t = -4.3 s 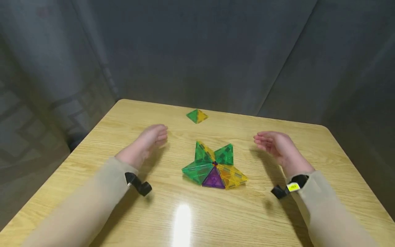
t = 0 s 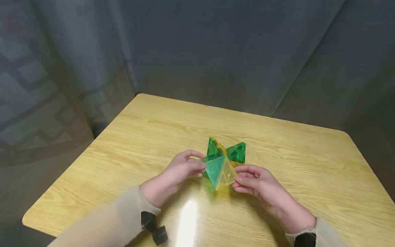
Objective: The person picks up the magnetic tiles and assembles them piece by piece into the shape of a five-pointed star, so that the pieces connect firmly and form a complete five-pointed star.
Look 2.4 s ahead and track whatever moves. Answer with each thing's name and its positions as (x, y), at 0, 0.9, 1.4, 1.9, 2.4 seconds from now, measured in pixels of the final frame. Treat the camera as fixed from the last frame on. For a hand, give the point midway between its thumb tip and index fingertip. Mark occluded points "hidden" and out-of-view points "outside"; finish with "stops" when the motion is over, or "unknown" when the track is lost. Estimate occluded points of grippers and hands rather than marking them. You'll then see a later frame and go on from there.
green and yellow magnetic tile pyramid: (220, 172) (228, 182) (227, 179) (227, 178) (234, 179)
left hand: (206, 162) (209, 180) (208, 177) (208, 175) (201, 171)
right hand: (237, 176) (246, 188) (245, 184) (246, 182) (254, 183)

